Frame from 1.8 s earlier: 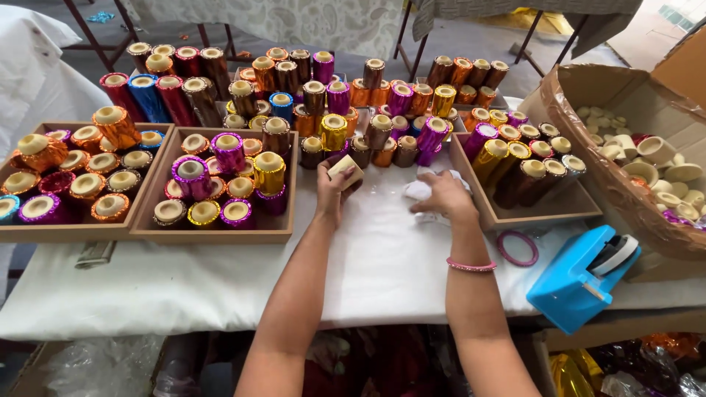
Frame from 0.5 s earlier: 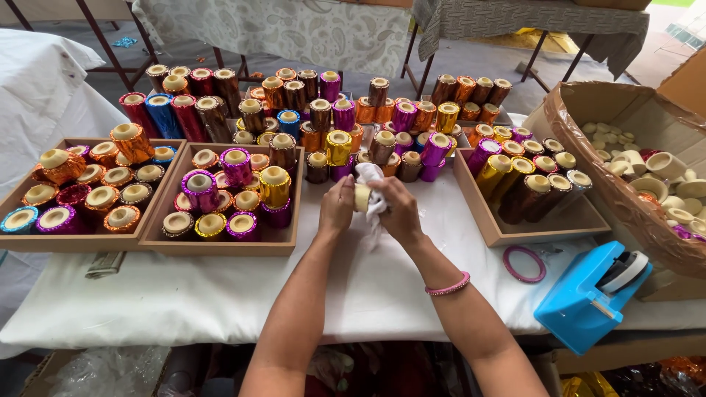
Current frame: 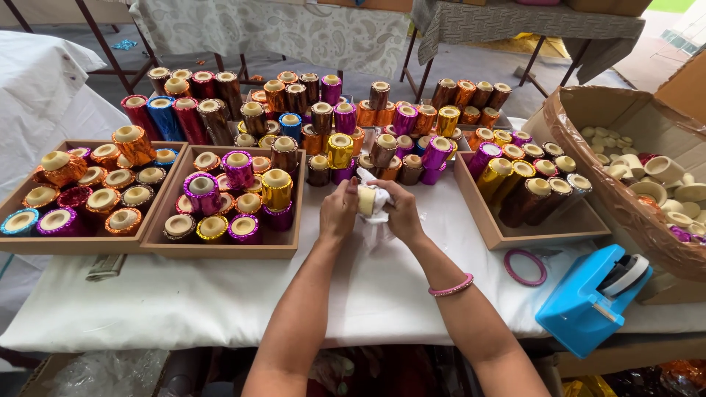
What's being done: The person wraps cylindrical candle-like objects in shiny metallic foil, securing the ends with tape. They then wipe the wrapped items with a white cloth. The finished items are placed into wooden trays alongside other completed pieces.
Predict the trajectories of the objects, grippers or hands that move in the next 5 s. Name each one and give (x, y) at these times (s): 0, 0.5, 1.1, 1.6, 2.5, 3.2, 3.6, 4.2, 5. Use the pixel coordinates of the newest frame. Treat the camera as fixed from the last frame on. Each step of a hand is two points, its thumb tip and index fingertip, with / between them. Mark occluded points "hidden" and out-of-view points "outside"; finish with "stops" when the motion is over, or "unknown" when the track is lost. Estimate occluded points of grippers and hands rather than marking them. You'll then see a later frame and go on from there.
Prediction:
cream cylindrical candle cup: (366, 201) (372, 205) (365, 192) (358, 179) hidden hidden (367, 196) (367, 198) (368, 202)
white wiping cloth: (378, 200) (414, 168) (365, 182) (381, 199) (382, 211) (374, 184) (379, 210) (374, 192) (379, 201)
left hand: (354, 180)/(355, 194) (356, 179)/(363, 198) (347, 181)/(364, 189) (355, 177)/(345, 174) (365, 181)/(362, 188) (360, 178)/(358, 182) (362, 181)/(356, 180) (354, 181)/(361, 185) (358, 184)/(362, 186)
right hand: (373, 203)/(368, 185) (422, 173)/(438, 161) (366, 212)/(366, 198) (383, 193)/(377, 180) (374, 197)/(374, 187) (373, 189)/(374, 181) (373, 189)/(372, 184) (367, 209)/(371, 190) (373, 201)/(375, 189)

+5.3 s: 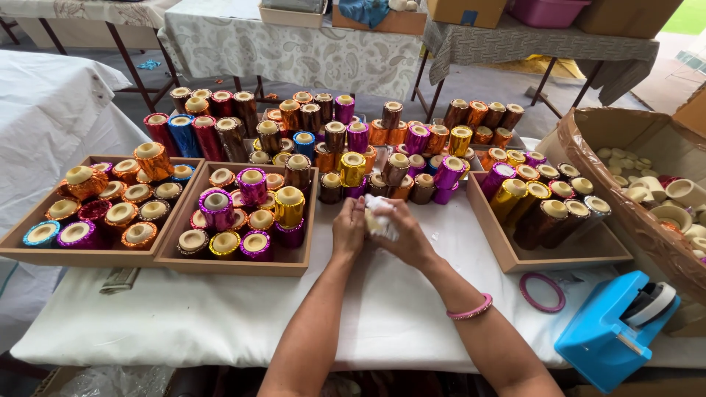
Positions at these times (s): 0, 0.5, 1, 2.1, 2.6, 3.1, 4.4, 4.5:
cream cylindrical candle cup: (372, 221) (368, 225) (365, 229) (382, 219) (374, 208) (377, 211) (388, 215) (385, 212)
white wiping cloth: (382, 214) (380, 215) (369, 208) (393, 239) (387, 220) (388, 192) (398, 225) (397, 228)
left hand: (362, 198)/(363, 207) (364, 201)/(371, 208) (353, 200)/(360, 203) (374, 205)/(366, 200) (363, 196)/(361, 197) (363, 196)/(368, 204) (379, 200)/(372, 210) (383, 204)/(373, 198)
right hand: (372, 238)/(374, 214) (377, 221)/(377, 210) (382, 234)/(362, 217) (386, 216)/(380, 208) (377, 226)/(378, 211) (378, 222)/(383, 215) (399, 215)/(393, 203) (398, 208)/(395, 203)

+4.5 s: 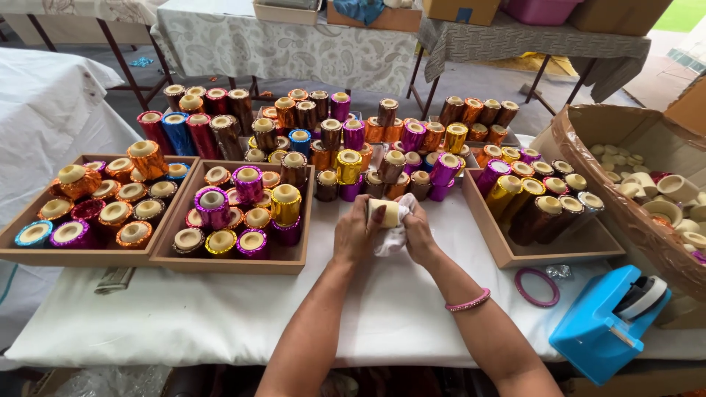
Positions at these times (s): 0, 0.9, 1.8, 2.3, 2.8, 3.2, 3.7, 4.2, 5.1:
white wiping cloth: (396, 229) (392, 205) (392, 234) (390, 193) (393, 195) (388, 208) (408, 192) (377, 204) (402, 219)
left hand: (382, 205)/(372, 200) (369, 196)/(367, 212) (380, 205)/(372, 201) (388, 222)/(379, 194) (384, 208)/(374, 189) (387, 220)/(376, 194) (395, 228)/(387, 199) (381, 218)/(361, 196) (386, 216)/(369, 192)
right hand: (397, 210)/(394, 204) (387, 225)/(388, 197) (391, 217)/(393, 203) (390, 222)/(387, 214) (394, 213)/(393, 195) (391, 213)/(384, 200) (407, 205)/(414, 187) (390, 224)/(387, 213) (398, 208)/(398, 195)

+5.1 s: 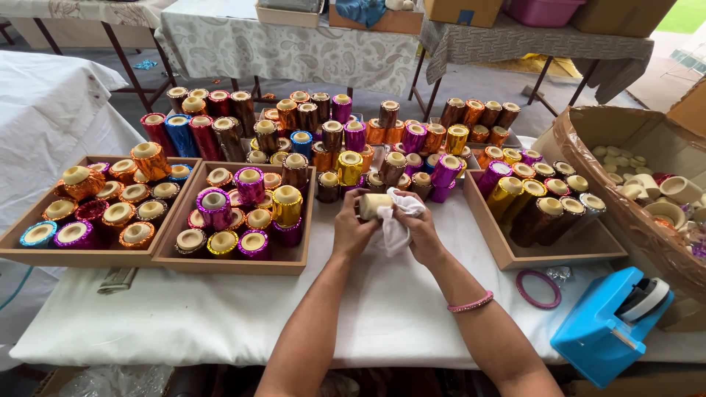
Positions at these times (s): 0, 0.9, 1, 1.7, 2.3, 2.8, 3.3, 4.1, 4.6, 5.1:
cream cylindrical candle cup: (376, 205) (377, 218) (378, 218) (377, 217) (374, 219) (373, 225) (383, 212) (367, 209) (368, 206) (380, 207)
white wiping cloth: (399, 218) (392, 225) (392, 238) (391, 239) (389, 224) (385, 206) (393, 232) (382, 217) (389, 220) (373, 213)
left hand: (383, 215)/(366, 191) (371, 200)/(366, 202) (373, 200)/(368, 197) (364, 199)/(367, 199) (364, 197)/(366, 204) (365, 197)/(371, 208) (374, 206)/(371, 193) (355, 194)/(361, 204) (362, 197)/(357, 194) (346, 193)/(365, 202)
right hand: (395, 207)/(395, 194) (384, 223)/(380, 208) (385, 219)/(380, 213) (385, 219)/(378, 213) (384, 221)/(379, 205) (383, 223)/(375, 213) (387, 217)/(381, 204) (371, 223)/(375, 205) (374, 225)/(372, 204) (367, 240)/(363, 217)

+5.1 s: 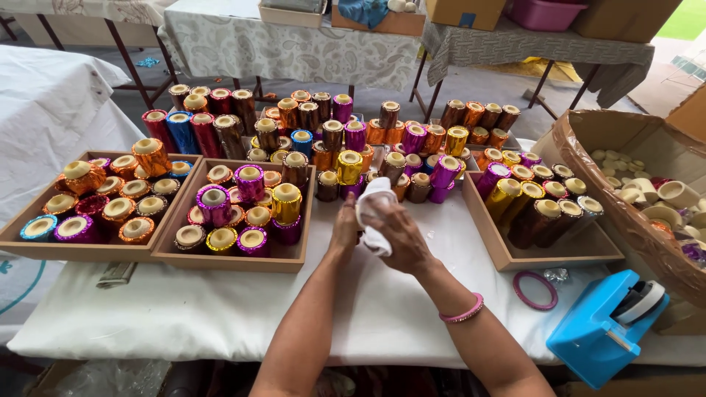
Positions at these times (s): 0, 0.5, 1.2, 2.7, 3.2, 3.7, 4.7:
cream cylindrical candle cup: (382, 210) (393, 211) (377, 207) (379, 219) (382, 215) (361, 209) (378, 204)
white wiping cloth: (375, 215) (408, 225) (397, 221) (398, 211) (399, 207) (381, 212) (403, 216)
left hand: (348, 195)/(366, 204) (397, 225)/(388, 205) (362, 195)/(374, 197) (393, 227)/(371, 198) (387, 225)/(378, 199) (377, 214)/(357, 191) (381, 208)/(367, 193)
right hand: (368, 242)/(365, 219) (406, 197)/(397, 197) (382, 220)/(384, 192) (390, 215)/(390, 203) (391, 206)/(393, 203) (377, 230)/(377, 216) (389, 212)/(392, 201)

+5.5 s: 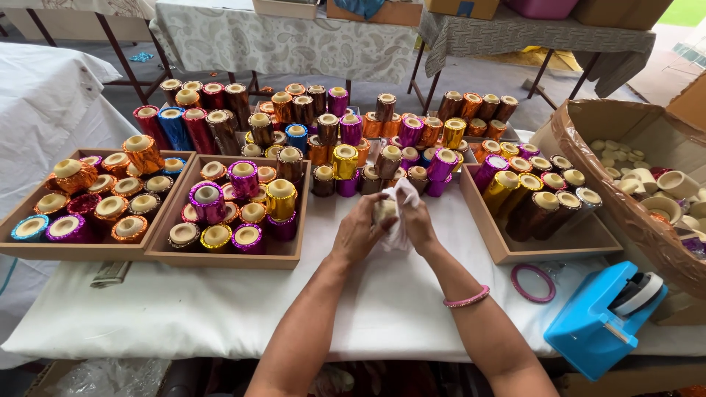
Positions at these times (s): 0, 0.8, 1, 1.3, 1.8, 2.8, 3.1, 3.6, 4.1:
cream cylindrical candle cup: (386, 210) (371, 203) (364, 204) (382, 205) (370, 209) (348, 199) (366, 210) (360, 215) (359, 217)
white wiping cloth: (402, 213) (384, 220) (382, 205) (396, 222) (381, 234) (379, 236) (380, 220) (374, 238) (374, 242)
left hand: (392, 215)/(382, 195) (356, 186)/(364, 205) (352, 187)/(361, 206) (388, 212)/(376, 195) (361, 201)/(368, 207) (331, 190)/(336, 190) (358, 195)/(357, 202) (350, 196)/(357, 203) (346, 192)/(351, 201)
right hand: (401, 192)/(389, 194) (385, 217)/(385, 199) (378, 227)/(379, 194) (397, 202)/(394, 191) (380, 225)/(380, 202) (375, 228)/(368, 209) (387, 202)/(383, 181) (372, 221)/(364, 201) (372, 222)/(367, 202)

